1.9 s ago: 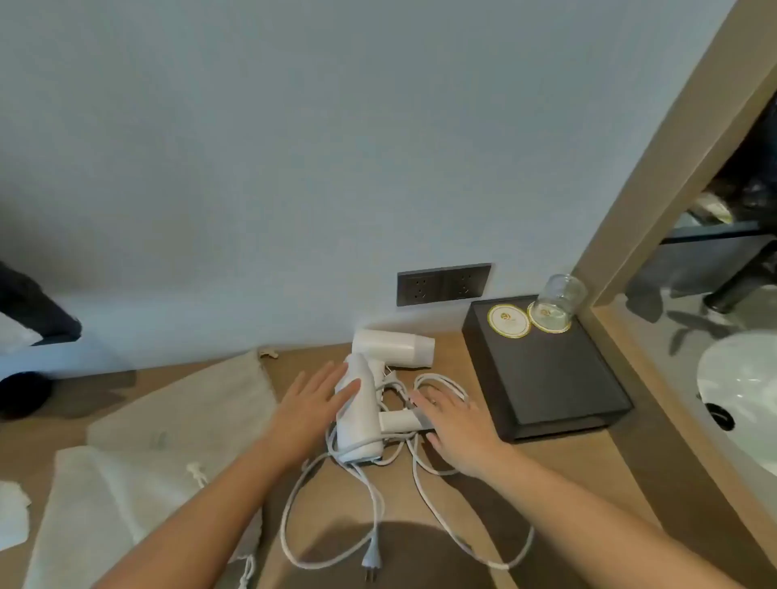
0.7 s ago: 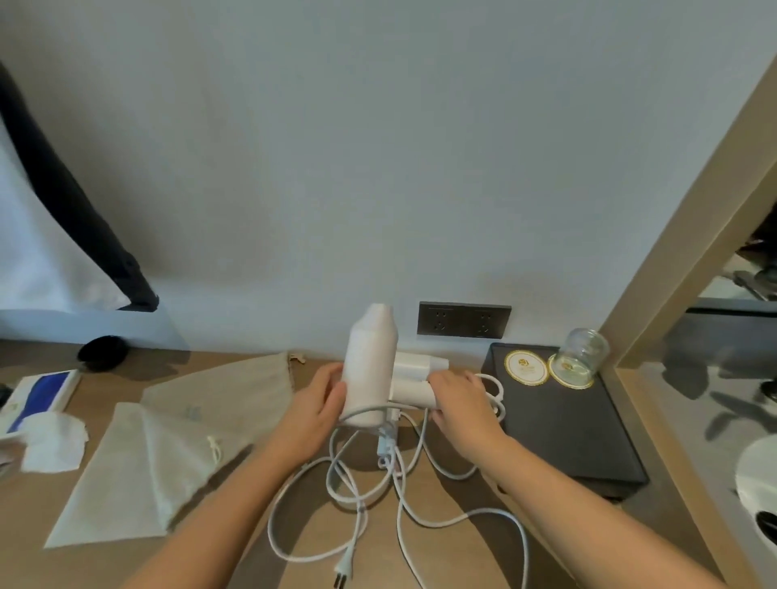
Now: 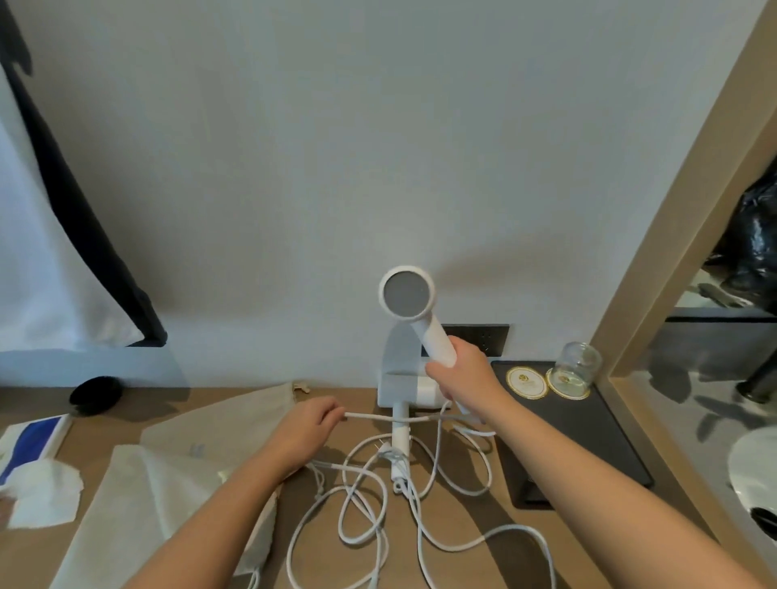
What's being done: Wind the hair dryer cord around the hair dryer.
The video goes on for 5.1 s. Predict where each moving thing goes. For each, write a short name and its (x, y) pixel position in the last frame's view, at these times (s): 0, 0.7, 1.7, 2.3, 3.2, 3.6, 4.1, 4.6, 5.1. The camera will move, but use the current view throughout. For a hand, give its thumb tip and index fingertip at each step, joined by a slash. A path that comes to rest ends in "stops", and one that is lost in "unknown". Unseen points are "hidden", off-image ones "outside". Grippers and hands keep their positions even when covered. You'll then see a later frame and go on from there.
white folding hair dryer with cord: (410, 310) (430, 298) (357, 374) (362, 381) (362, 370) (356, 368) (373, 361) (386, 344) (420, 316)
left hand: (343, 407)/(344, 422) (347, 398)/(337, 402) (363, 347)/(370, 356) (360, 349)/(374, 363) (354, 331)/(361, 349) (346, 331)/(354, 344) (352, 323)/(358, 339) (343, 336)/(375, 336) (413, 437)/(414, 439)
right hand: (427, 366)/(431, 351) (440, 366)/(441, 342) (429, 385)/(431, 387) (436, 372)/(438, 382) (419, 362)/(415, 380) (415, 359)/(412, 378) (413, 351)/(404, 376) (431, 337)/(422, 358) (454, 330)/(443, 335)

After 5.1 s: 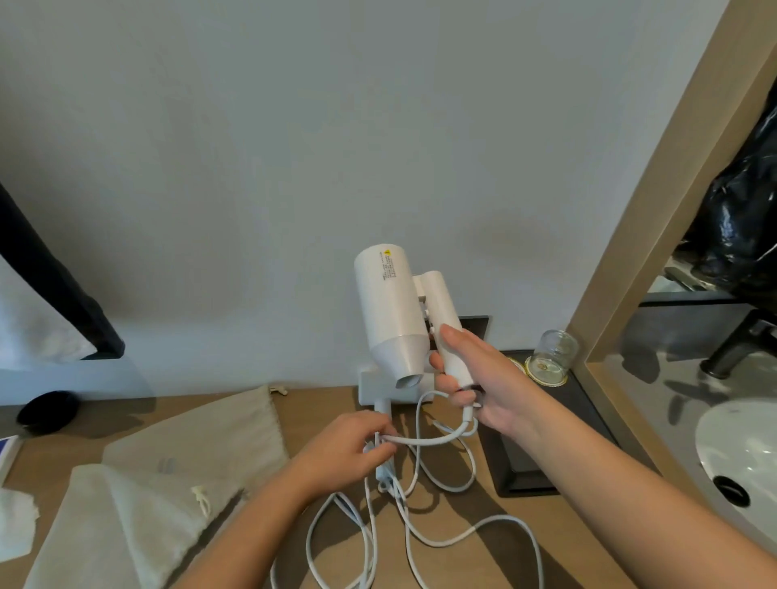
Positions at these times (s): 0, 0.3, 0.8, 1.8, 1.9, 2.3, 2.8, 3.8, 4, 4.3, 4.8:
white folding hair dryer with cord: (401, 316) (417, 322) (432, 343) (403, 429) (403, 423) (416, 421) (408, 445) (402, 407) (416, 383) (422, 334) (429, 297)
left hand: (398, 440)/(399, 442) (391, 442)/(367, 454) (346, 385)/(319, 402) (429, 351)/(426, 340) (423, 343)/(430, 331) (407, 414)/(416, 343) (404, 427)/(398, 407) (415, 337)/(417, 344) (387, 299)/(395, 308) (355, 324)/(357, 348) (399, 374)/(400, 379)
right hand: (436, 330)/(424, 334) (453, 334)/(444, 347) (463, 341)/(460, 343) (430, 449)/(455, 417) (431, 442)/(455, 417) (431, 432)/(449, 417) (428, 462)/(441, 422) (435, 437)/(419, 353) (437, 400)/(435, 334) (444, 328)/(453, 296) (460, 283)/(462, 274)

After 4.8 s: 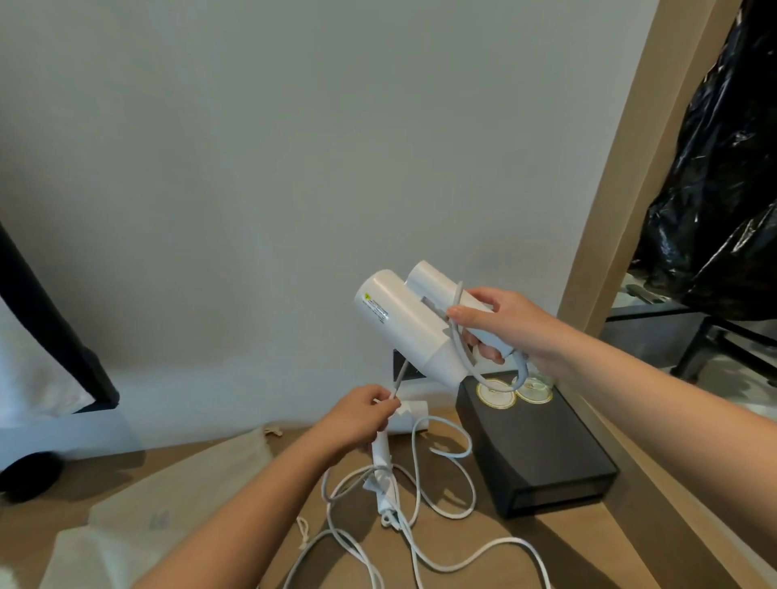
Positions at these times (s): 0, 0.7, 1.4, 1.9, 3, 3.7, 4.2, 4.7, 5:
white folding hair dryer with cord: (419, 323) (421, 356) (417, 399) (398, 422) (414, 359) (424, 327) (436, 318) (436, 321) (429, 361)
left hand: (396, 399)/(397, 404) (392, 388)/(374, 417) (422, 374)/(398, 369) (398, 370)/(392, 374) (383, 395)/(388, 406) (440, 401)/(424, 373) (400, 390)/(420, 409) (418, 385)/(397, 407) (416, 379)/(387, 394)
right hand: (446, 309)/(446, 301) (436, 357)/(439, 329) (420, 411)/(411, 358) (413, 440)/(403, 380) (431, 367)/(432, 322) (451, 327)/(451, 307) (459, 321)/(461, 306) (452, 322)/(459, 301) (440, 368)/(443, 323)

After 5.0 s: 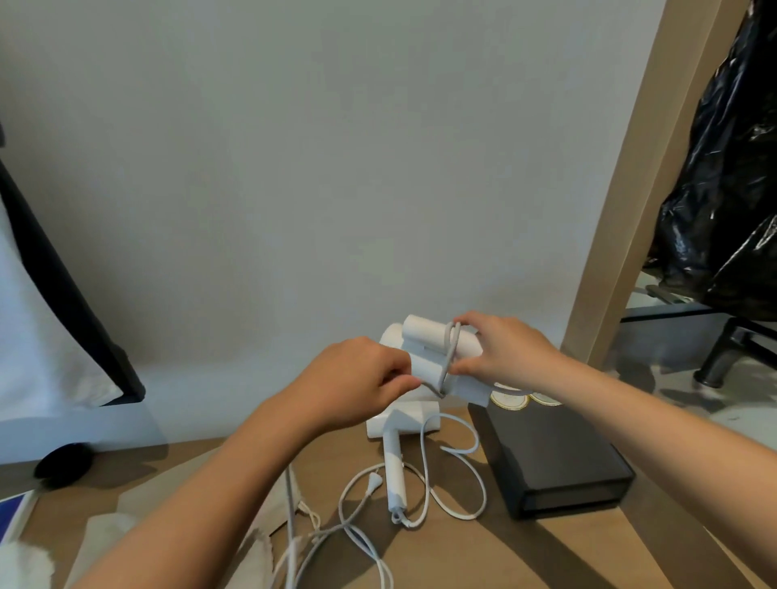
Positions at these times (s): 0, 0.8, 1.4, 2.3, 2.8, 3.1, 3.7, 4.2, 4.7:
white folding hair dryer with cord: (435, 358) (408, 417) (384, 424) (417, 362) (417, 297) (431, 273) (455, 271) (428, 328) (425, 374)
left hand: (419, 374)/(391, 387) (407, 374)/(375, 371) (385, 369)/(369, 384) (355, 356)/(357, 358) (387, 367)/(389, 339) (429, 352)/(423, 317) (422, 346)/(437, 362) (413, 354)/(391, 374) (424, 375)/(382, 366)
right hand: (446, 365)/(449, 321) (421, 422)/(406, 366) (406, 449)/(383, 360) (434, 369)/(428, 330) (452, 294)/(447, 291) (470, 270)/(469, 274) (487, 270)/(486, 273) (444, 329)/(441, 297) (431, 376)/(415, 335)

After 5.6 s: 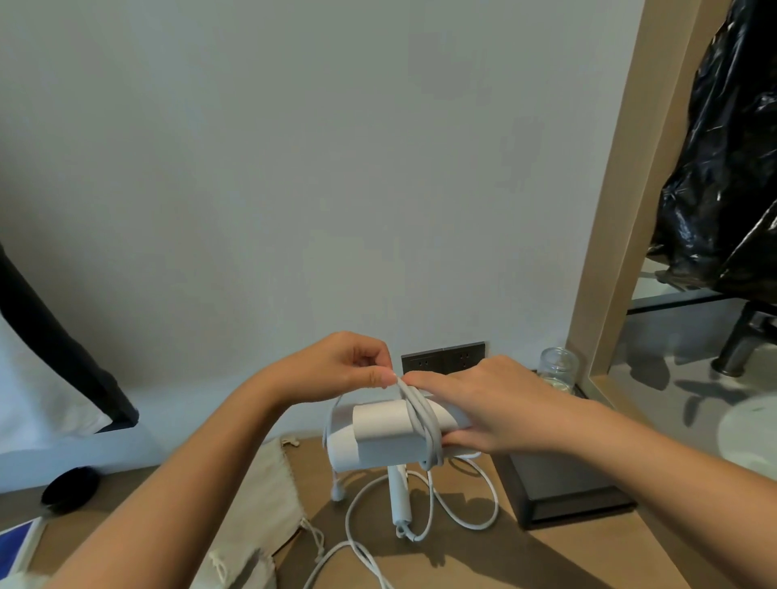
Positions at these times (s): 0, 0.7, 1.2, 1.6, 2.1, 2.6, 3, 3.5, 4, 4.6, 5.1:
white folding hair dryer with cord: (398, 435) (399, 412) (393, 325) (377, 302) (420, 313) (404, 417) (384, 455) (379, 486) (391, 470) (373, 375) (375, 359)
left hand: (402, 376)/(390, 385) (386, 342)/(390, 346) (334, 349)/(334, 381) (375, 356)/(368, 341) (387, 385)/(393, 408) (387, 395)/(371, 403) (396, 397)/(376, 376) (404, 381)/(396, 372) (429, 366)/(434, 350) (356, 407)/(346, 407) (400, 451)/(392, 437)
right hand: (423, 442)/(394, 378) (430, 417)/(403, 356) (413, 319)/(409, 275) (408, 294)/(404, 256) (440, 316)/(446, 277) (415, 407)/(399, 360) (408, 460)/(397, 392) (410, 493)/(392, 413) (419, 479)/(409, 412) (393, 370)/(407, 372) (399, 352)/(405, 376)

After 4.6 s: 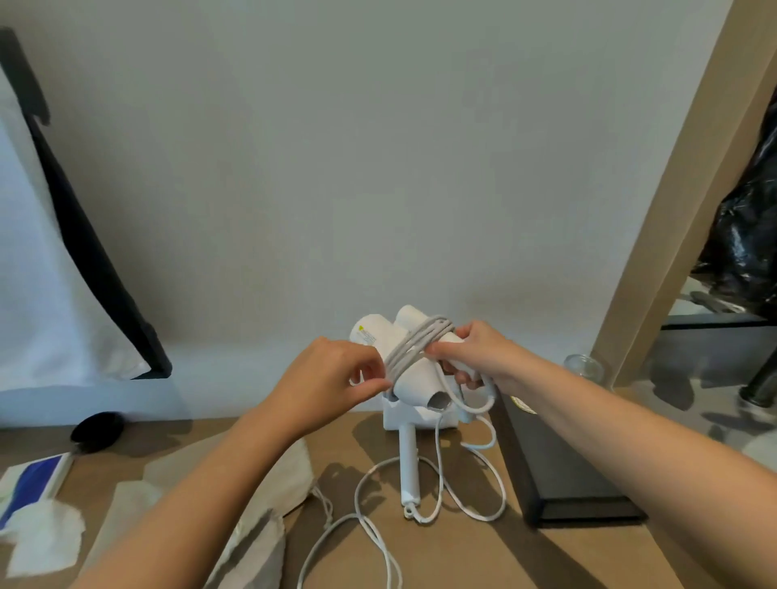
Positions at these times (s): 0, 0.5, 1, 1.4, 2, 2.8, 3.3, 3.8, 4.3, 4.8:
white folding hair dryer with cord: (406, 355) (410, 340) (402, 379) (399, 408) (398, 431) (410, 450) (421, 469) (442, 470) stops
left hand: (391, 381)/(380, 380) (423, 431)/(414, 418) (431, 455)/(432, 458) (435, 479)/(445, 471) (433, 496)/(446, 500) (444, 524)/(452, 523) (448, 556)/(453, 551) (452, 554)/(459, 552) (441, 541)/(446, 555) (451, 548)/(450, 558)
right hand: (426, 352)/(438, 356) (434, 336)/(438, 359) (431, 382)/(431, 394) (429, 419)/(429, 416) (423, 442)/(444, 431) (428, 454)/(451, 452) (442, 486)/(464, 489) (461, 488)/(485, 492) (461, 489)/(470, 498) (462, 490)/(467, 501)

